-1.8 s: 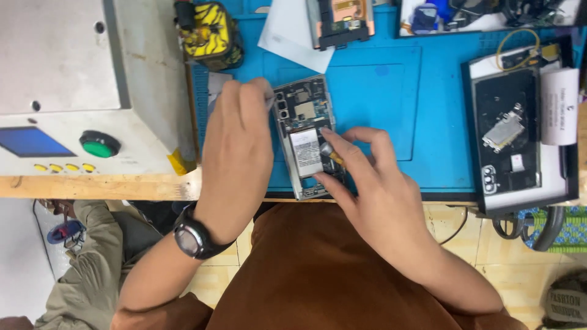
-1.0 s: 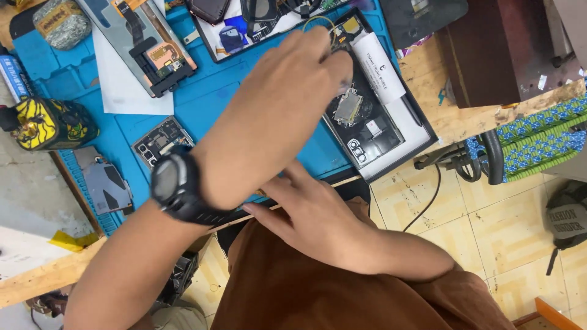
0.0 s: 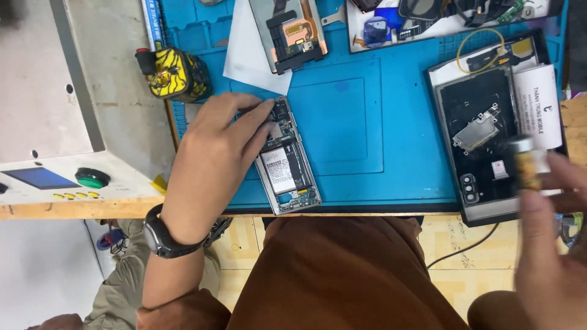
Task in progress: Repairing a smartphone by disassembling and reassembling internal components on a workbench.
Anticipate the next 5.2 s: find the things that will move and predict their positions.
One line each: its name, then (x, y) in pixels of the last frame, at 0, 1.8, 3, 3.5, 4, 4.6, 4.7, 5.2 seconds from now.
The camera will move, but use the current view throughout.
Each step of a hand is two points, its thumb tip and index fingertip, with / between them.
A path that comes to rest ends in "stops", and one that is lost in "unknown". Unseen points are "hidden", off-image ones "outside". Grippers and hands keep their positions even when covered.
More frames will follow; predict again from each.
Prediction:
opened smartphone frame with battery: (285, 158) (276, 150) (270, 160) (269, 156) (279, 156) (276, 156) stops
phone motherboard with cameras: (279, 126) (265, 124) (290, 145) (287, 141) (296, 142) (294, 142) (294, 141) (290, 140)
short orange screwdriver with silver cap: (528, 170) (398, 134) stops
black plastic board cover: (279, 110) (503, 62) stops
left hand: (267, 127)/(268, 102) (340, 205)/(266, 159) (258, 202)/(266, 159) (271, 188)/(255, 151) (286, 179)/(272, 152) (282, 178)/(275, 163) (282, 178)/(273, 161) (281, 177)/(262, 146)
right hand: (494, 196)/(515, 157) outside (320, 183)/(321, 175) (306, 165)/(304, 161) (306, 166)/(307, 161) (299, 176)/(300, 166) stops

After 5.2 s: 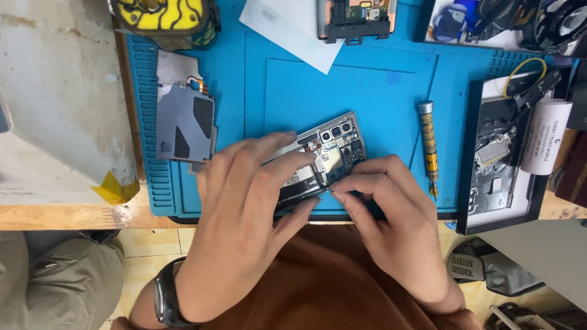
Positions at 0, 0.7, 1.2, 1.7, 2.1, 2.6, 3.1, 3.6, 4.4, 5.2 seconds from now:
opened smartphone frame with battery: (301, 163) (296, 179) (322, 195) (288, 179) (341, 192) (329, 175) (305, 154) (295, 154) (292, 150) (322, 158)
phone motherboard with cameras: (338, 148) (326, 169) (353, 182) (315, 165) (369, 178) (355, 168) (341, 151) (331, 143) (329, 138) (357, 150)
long orange pry knife with skull end: hidden outside outside outside outside outside (466, 217) (429, 218) (383, 240) (378, 275)
left hand: (314, 196)/(305, 155) (298, 216)/(293, 147) (316, 226)/(325, 155) (298, 212)/(302, 109) (320, 218)/(353, 150) (325, 199)/(355, 149) (317, 177)/(342, 139) (325, 167)/(343, 135) (324, 165)/(341, 130) (332, 170)/(374, 135)
right hand: (339, 193)/(337, 184) outside (459, 208)/(481, 193) outside outside (493, 294)/outside (394, 201)/(397, 195) (356, 199)/(354, 190) (339, 210)/(334, 196) (342, 219)/(343, 212)

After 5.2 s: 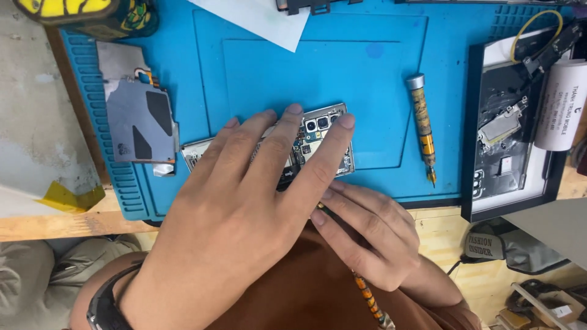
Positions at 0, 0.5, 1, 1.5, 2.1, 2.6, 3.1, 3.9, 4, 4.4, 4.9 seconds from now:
opened smartphone frame with battery: (284, 154) (282, 155) (271, 152) (260, 158) (259, 159) (264, 158) (270, 158) (313, 165) (311, 165) (308, 164) (298, 161)
phone motherboard with cameras: (325, 142) (324, 143) (320, 140) (310, 147) (309, 150) (314, 149) (320, 148) (350, 145) (348, 144) (346, 143) (343, 150)
long orange pry knife with skull end: (360, 282) (356, 287) (472, 228) (455, 223) (457, 223) (425, 261) (371, 277) (381, 267) (381, 266) (389, 272) (395, 278)
left hand: (300, 166)/(341, 123) (301, 170)/(344, 126) (290, 160)/(347, 125) (312, 176)/(349, 128) (315, 177)/(354, 133) (317, 174)/(363, 134) (316, 171)/(372, 141) (331, 164)/(380, 150) (335, 170)/(376, 155) (340, 178)/(371, 158) (328, 186)/(339, 157)
right hand: (320, 219)/(319, 212) (318, 219)/(317, 217) (378, 197)/(371, 187) (365, 200)/(357, 189) (365, 200)/(356, 187) (352, 218)/(346, 193) (347, 210)/(344, 209) (354, 210)/(349, 204) (353, 210)/(348, 206) (357, 210)/(353, 202) (352, 208)/(355, 205)

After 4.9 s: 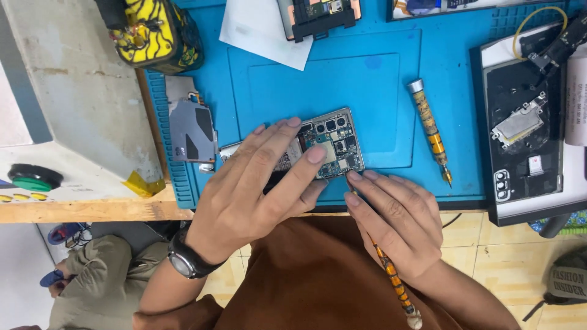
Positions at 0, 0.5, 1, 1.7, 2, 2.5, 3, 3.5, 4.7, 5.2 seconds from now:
opened smartphone frame with battery: (293, 154) (295, 155) (298, 157) (298, 150) (297, 149) (300, 149) (293, 149) (296, 145) (305, 147) (289, 141)
phone motherboard with cameras: (331, 144) (334, 143) (333, 146) (330, 140) (329, 139) (333, 140) (335, 139) (336, 136) (346, 138) (332, 131)
long orange pry knife with skull end: (385, 261) (386, 262) (375, 244) (404, 246) (413, 246) (387, 250) (394, 255) (394, 244) (406, 245) (500, 147)
left hand: (324, 177)/(322, 148) (327, 180)/(320, 145) (299, 146)/(324, 119) (299, 148)/(306, 132) (297, 146)/(305, 129) (300, 154)/(304, 136) (326, 175)/(298, 141) (328, 172)/(299, 140) (345, 177)/(319, 153) (331, 170)/(308, 152)
right hand: (348, 198)/(348, 194) (348, 200)/(349, 195) (356, 205)/(347, 198) (357, 204)/(363, 190) (357, 206)/(361, 187) (347, 199)/(352, 187) (355, 204)/(361, 191) (355, 200)/(359, 187) (369, 203)/(371, 188) (439, 163)/(428, 177)

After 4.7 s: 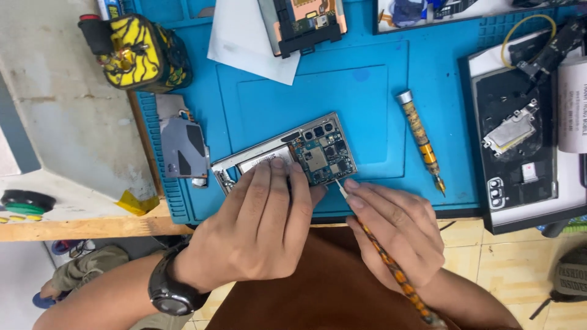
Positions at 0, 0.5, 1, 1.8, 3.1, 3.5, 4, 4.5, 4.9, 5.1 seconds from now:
opened smartphone frame with battery: (283, 162) (283, 160) (280, 162) stops
phone motherboard with cameras: (325, 151) (311, 145) (296, 148) (299, 152) (286, 169) (273, 168) (276, 166) (294, 152) (309, 151) (282, 157)
long orange pry knife with skull end: (389, 260) (477, 160) (391, 162) (361, 153) (263, 138) (256, 136) (257, 128) (414, 173) (459, 210) (499, 212)
left hand: (326, 191)/(298, 168) (312, 184)/(287, 167) (299, 188)/(280, 170) (302, 184)/(284, 180) (295, 189)/(241, 166) (286, 187)/(237, 167) (290, 188)/(234, 169) (302, 195)/(250, 156) (312, 191)/(262, 138) (283, 199)/(201, 145)
right hand: (351, 217)/(353, 201) (418, 177)/(409, 190) (352, 162)/(355, 155) (339, 155)/(347, 149) (272, 151)/(288, 152) (276, 138)/(284, 151) (285, 131)/(285, 138) (350, 154)/(371, 183) (389, 182)/(418, 230) (404, 185)/(429, 230)

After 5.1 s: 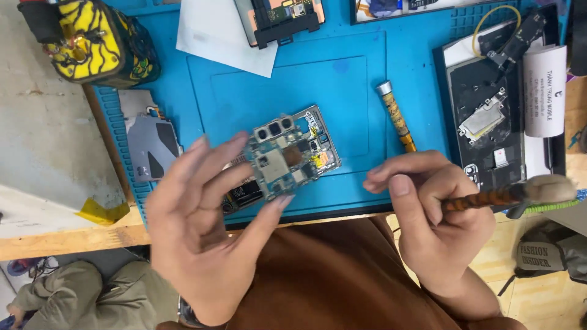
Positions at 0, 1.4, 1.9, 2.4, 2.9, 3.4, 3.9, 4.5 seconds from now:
phone motherboard with cameras: (281, 157) (294, 238) (292, 258) (292, 272) (279, 251) (281, 252) (287, 261) (286, 268)
long orange pry knife with skull end: (491, 198) (430, 183) (432, 253) (438, 307) outside outside outside outside
left hand: (282, 199)/(196, 147) (293, 258)/(220, 300) (293, 260)/(224, 295) (288, 295)/(232, 233) (267, 295)/(271, 212) (269, 292)/(274, 218) (281, 300)/(256, 242) (285, 297)/(238, 257)
right hand: (400, 179)/(426, 220) (339, 240)/(391, 255) (326, 276)/(377, 289) (331, 300)/(374, 315) outside/(350, 311) outside/(346, 324) outside/(357, 324) (335, 323)/(363, 321)

